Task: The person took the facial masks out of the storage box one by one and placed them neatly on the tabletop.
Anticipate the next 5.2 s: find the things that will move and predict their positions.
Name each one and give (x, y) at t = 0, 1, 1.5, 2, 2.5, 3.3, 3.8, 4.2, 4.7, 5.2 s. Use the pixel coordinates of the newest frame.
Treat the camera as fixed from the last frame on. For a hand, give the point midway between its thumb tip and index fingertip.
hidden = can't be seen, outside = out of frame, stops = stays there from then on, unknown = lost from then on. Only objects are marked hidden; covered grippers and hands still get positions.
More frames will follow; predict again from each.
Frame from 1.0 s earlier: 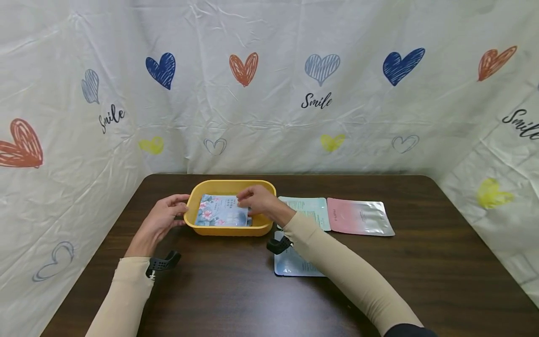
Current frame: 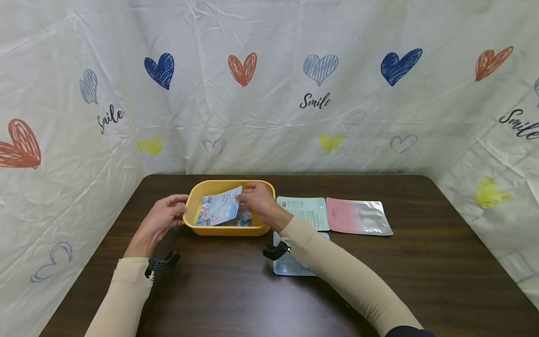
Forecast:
blue floral facial mask packet: (219, 208) (229, 205) (249, 200) (277, 205) (302, 216) (336, 234) (350, 243) (360, 249) (370, 256) (374, 256)
right hand: (246, 191) (251, 196) (273, 192) (301, 195) (327, 205) (361, 221) unknown

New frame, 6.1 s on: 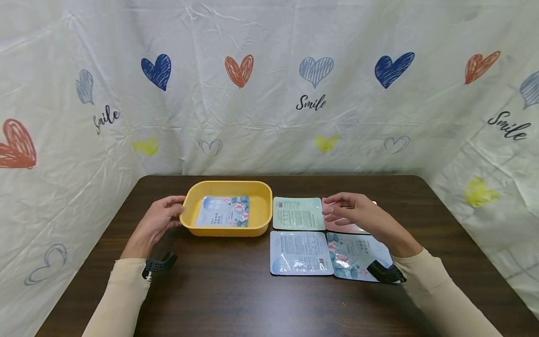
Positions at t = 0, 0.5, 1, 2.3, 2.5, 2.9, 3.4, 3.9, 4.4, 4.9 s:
right hand: (334, 208) (302, 199) (276, 195) (240, 196) (239, 197) (242, 192) (241, 197) (240, 200) (233, 206) (246, 198)

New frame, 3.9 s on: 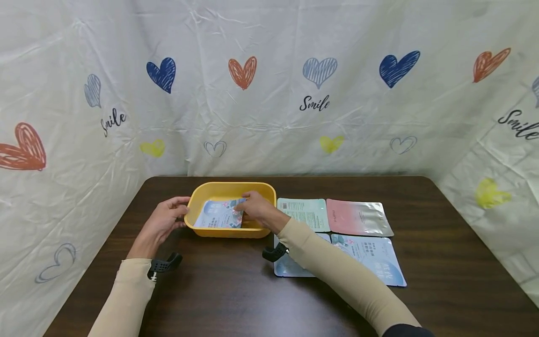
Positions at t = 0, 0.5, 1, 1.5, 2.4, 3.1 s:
blue floral facial mask packet: (219, 214) (220, 211) (229, 206) (249, 204) (287, 224) (310, 266)
right hand: (244, 201) (236, 207) (249, 199) (271, 199) (311, 219) (332, 260)

